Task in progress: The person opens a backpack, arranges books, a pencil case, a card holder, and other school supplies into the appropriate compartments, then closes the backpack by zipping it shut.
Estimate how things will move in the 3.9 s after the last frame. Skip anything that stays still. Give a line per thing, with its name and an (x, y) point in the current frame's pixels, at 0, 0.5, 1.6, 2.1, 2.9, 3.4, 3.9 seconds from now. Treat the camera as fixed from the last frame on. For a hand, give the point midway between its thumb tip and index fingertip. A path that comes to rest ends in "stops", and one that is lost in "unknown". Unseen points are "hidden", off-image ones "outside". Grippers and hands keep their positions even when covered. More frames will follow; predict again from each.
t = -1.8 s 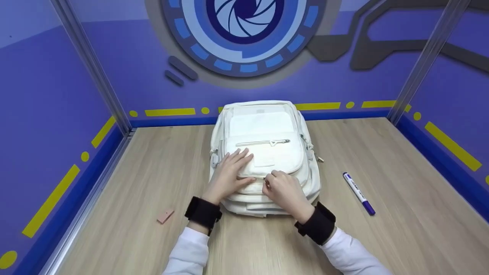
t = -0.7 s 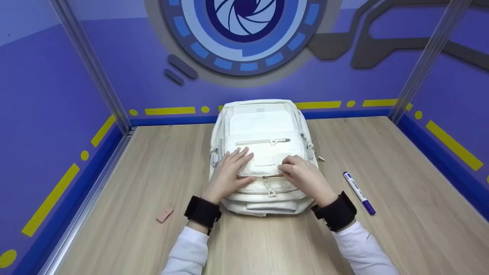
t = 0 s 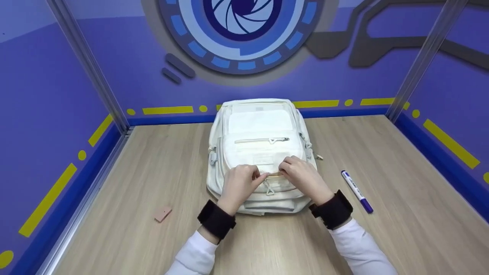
left hand: (266, 179) (263, 183) (228, 170) (223, 151) (223, 144) (219, 163) (182, 198)
right hand: (283, 174) (284, 176) (284, 177) (285, 177) (285, 176) (288, 168) (289, 151)

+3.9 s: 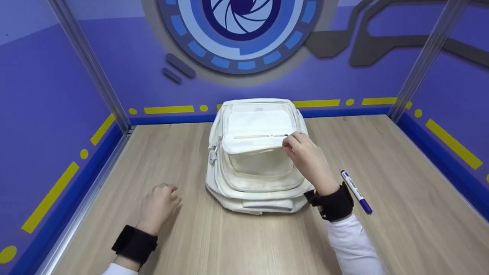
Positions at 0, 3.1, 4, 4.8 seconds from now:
left hand: (181, 197) (241, 158) (237, 152) (240, 147)
right hand: (287, 150) (287, 146) (286, 149) (297, 155)

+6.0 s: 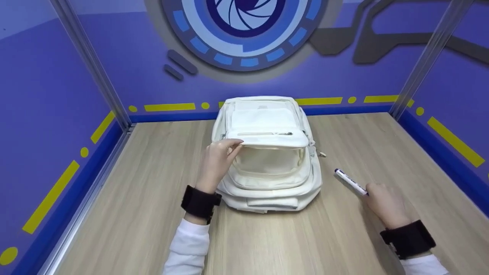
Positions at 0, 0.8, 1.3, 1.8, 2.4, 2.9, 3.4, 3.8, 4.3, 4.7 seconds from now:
white marker with purple cap: (355, 185) (302, 162) hidden hidden hidden hidden hidden hidden hidden hidden
left hand: (246, 146) (245, 146) (246, 144) (245, 144) (246, 151) (246, 163) (246, 165) (229, 146) (228, 138) (227, 143)
right hand: (369, 198) (307, 171) (291, 155) (286, 150) (303, 159) (305, 151) (289, 156) stops

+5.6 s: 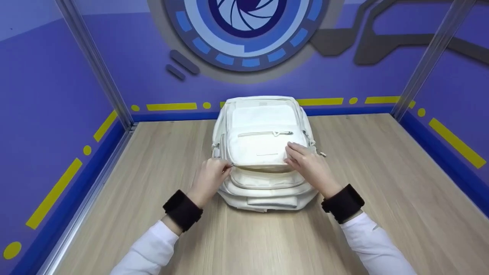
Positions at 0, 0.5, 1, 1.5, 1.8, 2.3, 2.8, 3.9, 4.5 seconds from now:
left hand: (234, 171) (251, 177) (269, 177) (272, 177) (263, 171) (257, 171) stops
right hand: (288, 158) (287, 159) (288, 159) (288, 158) (288, 158) (288, 159) (280, 172) (305, 172) unknown

